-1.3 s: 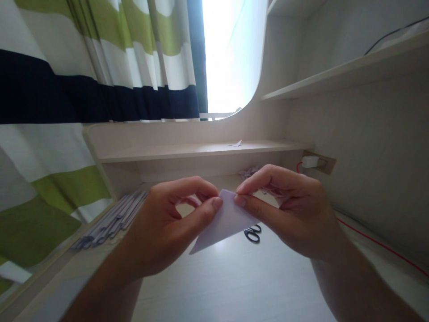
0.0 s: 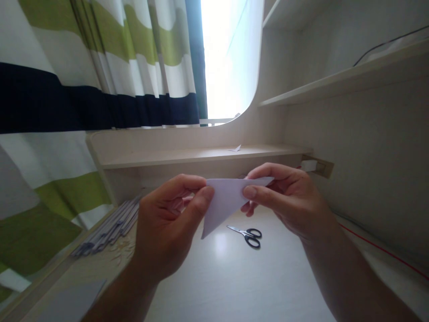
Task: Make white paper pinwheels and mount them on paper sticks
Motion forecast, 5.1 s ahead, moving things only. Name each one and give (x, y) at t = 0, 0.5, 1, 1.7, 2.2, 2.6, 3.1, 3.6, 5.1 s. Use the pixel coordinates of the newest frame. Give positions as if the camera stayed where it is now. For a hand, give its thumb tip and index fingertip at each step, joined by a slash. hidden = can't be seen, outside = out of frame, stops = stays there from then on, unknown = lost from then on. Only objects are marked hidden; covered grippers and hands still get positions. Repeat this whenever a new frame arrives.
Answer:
folded white paper square: (225, 199) (226, 198) (227, 198) (228, 196) (230, 198) (231, 200) (230, 198) (236, 205) (209, 200)
left hand: (210, 187)/(213, 195) (211, 188)/(213, 196) (216, 195)/(218, 193) (214, 191)/(218, 195) (216, 190)/(224, 194) (215, 192)/(223, 197) (213, 197)/(221, 199) (220, 207)/(222, 218) (201, 208)/(200, 219)
right hand: (242, 196)/(245, 187) (245, 195)/(244, 187) (243, 197)/(244, 184) (246, 187)/(245, 178) (247, 186)/(249, 179) (247, 185)/(248, 182) (251, 175)/(249, 177) (251, 171)/(251, 174) (227, 218)/(232, 227)

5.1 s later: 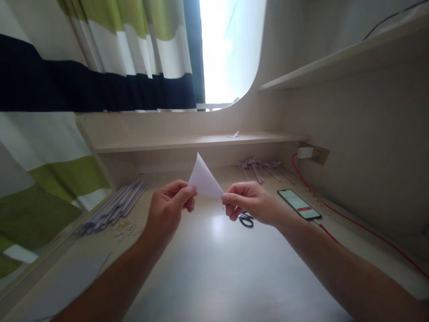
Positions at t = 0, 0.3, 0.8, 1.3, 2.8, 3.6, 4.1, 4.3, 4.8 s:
folded white paper square: (204, 181) (208, 214) (225, 235) (225, 240) (221, 237) (215, 222) (214, 221) (223, 237) (224, 244)
left hand: (196, 187)/(195, 198) (202, 218)/(199, 228) (216, 235)/(212, 249) (217, 239)/(211, 253) (215, 233)/(210, 249) (209, 225)/(204, 241) (209, 225)/(204, 241) (218, 235)/(212, 250) (218, 240)/(209, 255)
right hand: (221, 196)/(226, 205) (220, 237)/(225, 243) (223, 229)/(222, 235) (224, 224)/(226, 233) (222, 229)/(225, 241) (221, 234)/(225, 248) (220, 241)/(225, 249) (225, 225)/(226, 235) (227, 221)/(228, 232)

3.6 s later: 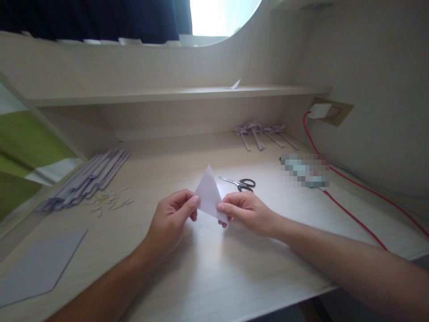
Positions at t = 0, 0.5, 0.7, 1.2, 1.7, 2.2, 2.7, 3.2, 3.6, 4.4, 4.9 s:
folded white paper square: (209, 194) (207, 193) (220, 211) (221, 218) (213, 204) (206, 193) (211, 198) (215, 222) (216, 221) (206, 207) (207, 213)
left hand: (201, 198)/(195, 216) (201, 198)/(195, 216) (212, 210)/(206, 226) (213, 214)/(202, 231) (205, 203)/(197, 222) (199, 196)/(194, 215) (203, 200)/(197, 219) (202, 206)/(198, 183) (205, 202)/(200, 206) (202, 198)/(197, 201) (204, 204)/(196, 194)
right hand: (216, 208)/(221, 222) (215, 216)/(222, 223) (222, 197)/(223, 208) (224, 192)/(226, 205) (218, 207)/(227, 221) (217, 213)/(222, 223) (218, 201)/(218, 207) (221, 213)/(223, 217) (219, 206)/(221, 218) (230, 210)/(209, 197) (220, 220)/(211, 217)

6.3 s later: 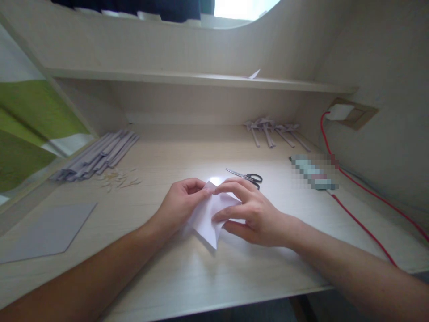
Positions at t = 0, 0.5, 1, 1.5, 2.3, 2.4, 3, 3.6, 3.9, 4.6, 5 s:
folded white paper square: (212, 215) (215, 201) (217, 201) (217, 206) (218, 207) (218, 207) (218, 197) (219, 193) stops
left hand: (217, 189)/(213, 195) (219, 198)/(219, 196) (217, 193)/(222, 196) (219, 195)/(219, 198) (219, 196)/(217, 199) (218, 196)/(217, 199) (211, 189)/(212, 193) stops
right hand: (222, 223)/(216, 222) (226, 201)/(226, 203) (227, 198)/(229, 202) (227, 202)/(230, 203) (227, 203)/(230, 200) (227, 202)/(230, 194) (230, 190)/(230, 190) (234, 184)/(237, 177) (235, 183)/(242, 182) (235, 186)/(241, 181) (235, 187)/(240, 178)

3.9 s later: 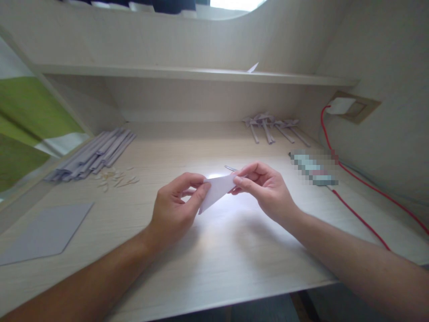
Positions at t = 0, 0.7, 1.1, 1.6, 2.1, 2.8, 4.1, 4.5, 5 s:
folded white paper square: (217, 190) (218, 189) (218, 190) (215, 188) (216, 187) (224, 193) (211, 170) (224, 187) (222, 187)
left hand: (209, 185)/(210, 186) (211, 186)/(210, 186) (212, 186)/(211, 188) (209, 184)/(208, 186) (209, 184)/(209, 185) (217, 192)/(211, 200) (204, 177)/(202, 180) (217, 189)/(214, 195) (215, 186)/(212, 194)
right hand: (234, 179)/(241, 178) (234, 183)/(240, 177) (234, 183)/(239, 174) (233, 178)/(233, 177) (235, 176)/(233, 177) (220, 201)/(219, 203) (221, 200)/(226, 201) (226, 190)/(229, 199) (228, 188)/(230, 200)

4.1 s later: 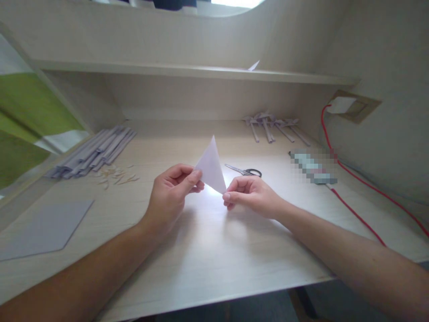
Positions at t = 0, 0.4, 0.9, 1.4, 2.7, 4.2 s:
folded white paper square: (211, 167) (224, 185) (222, 185) (225, 190) (219, 179) (208, 189)
left hand: (204, 174)/(202, 178) (217, 186)/(213, 192) (215, 184)/(212, 192) (218, 189)/(212, 198) (211, 180)/(207, 186) (207, 180)/(201, 177)
right hand: (221, 197)/(225, 199) (226, 187)/(228, 196) (228, 185)/(230, 197) (230, 180)/(228, 188) (223, 194)/(227, 209) (233, 195)/(232, 202)

